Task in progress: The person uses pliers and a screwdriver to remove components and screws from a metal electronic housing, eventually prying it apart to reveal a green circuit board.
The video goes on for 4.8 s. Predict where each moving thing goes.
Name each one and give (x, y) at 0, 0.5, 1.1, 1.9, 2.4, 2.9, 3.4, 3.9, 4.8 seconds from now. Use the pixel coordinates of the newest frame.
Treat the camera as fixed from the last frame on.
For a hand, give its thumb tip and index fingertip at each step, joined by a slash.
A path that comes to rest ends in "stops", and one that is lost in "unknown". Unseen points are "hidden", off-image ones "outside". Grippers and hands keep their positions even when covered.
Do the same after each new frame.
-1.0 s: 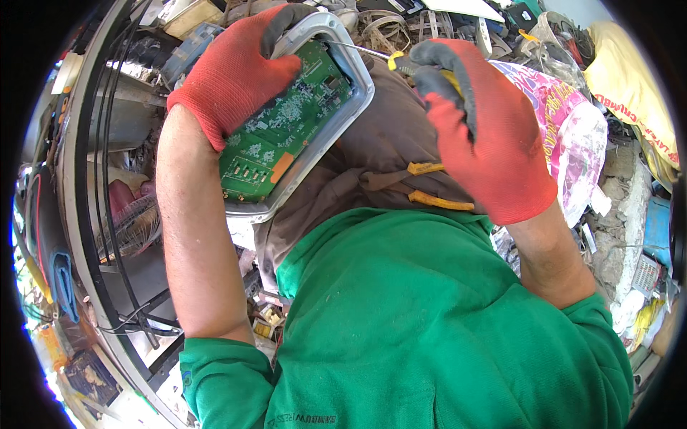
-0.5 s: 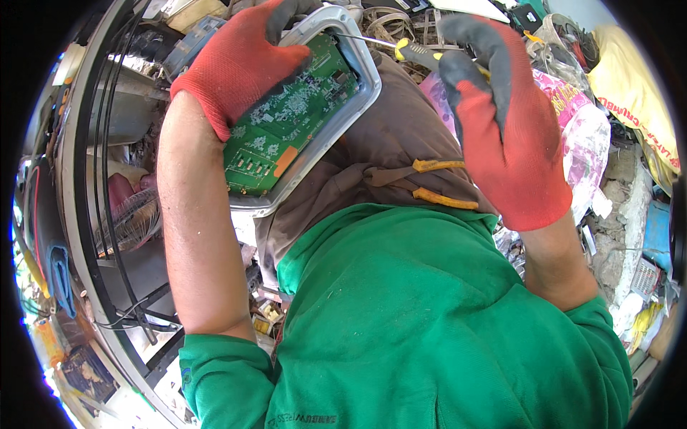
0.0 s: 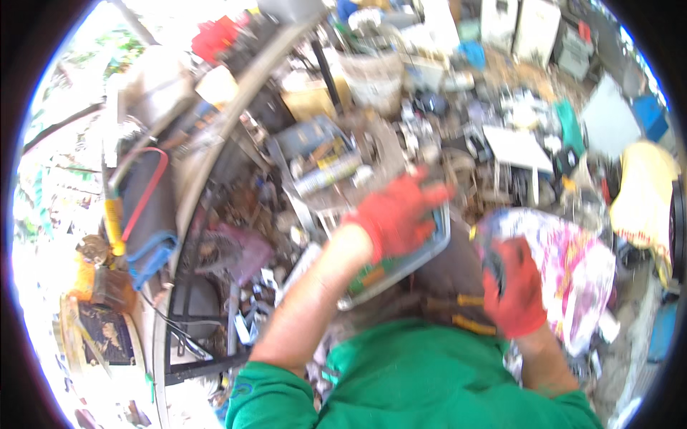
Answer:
left hand: (429, 226)/(447, 190) (435, 225)/(451, 211) (431, 222)/(441, 210) (432, 222)/(446, 209) (430, 224)/(443, 214) (429, 223)/(442, 211) (400, 217)/(406, 166) (409, 213)/(428, 194) (424, 210)/(440, 181)
right hand: (491, 274)/(492, 244) (481, 268)/(482, 242) (477, 268)/(486, 239) (480, 266)/(489, 238) (482, 266)/(488, 237) (480, 279)/(487, 242) (482, 270)/(489, 240) (480, 279)/(496, 235) (479, 270)/(488, 238)

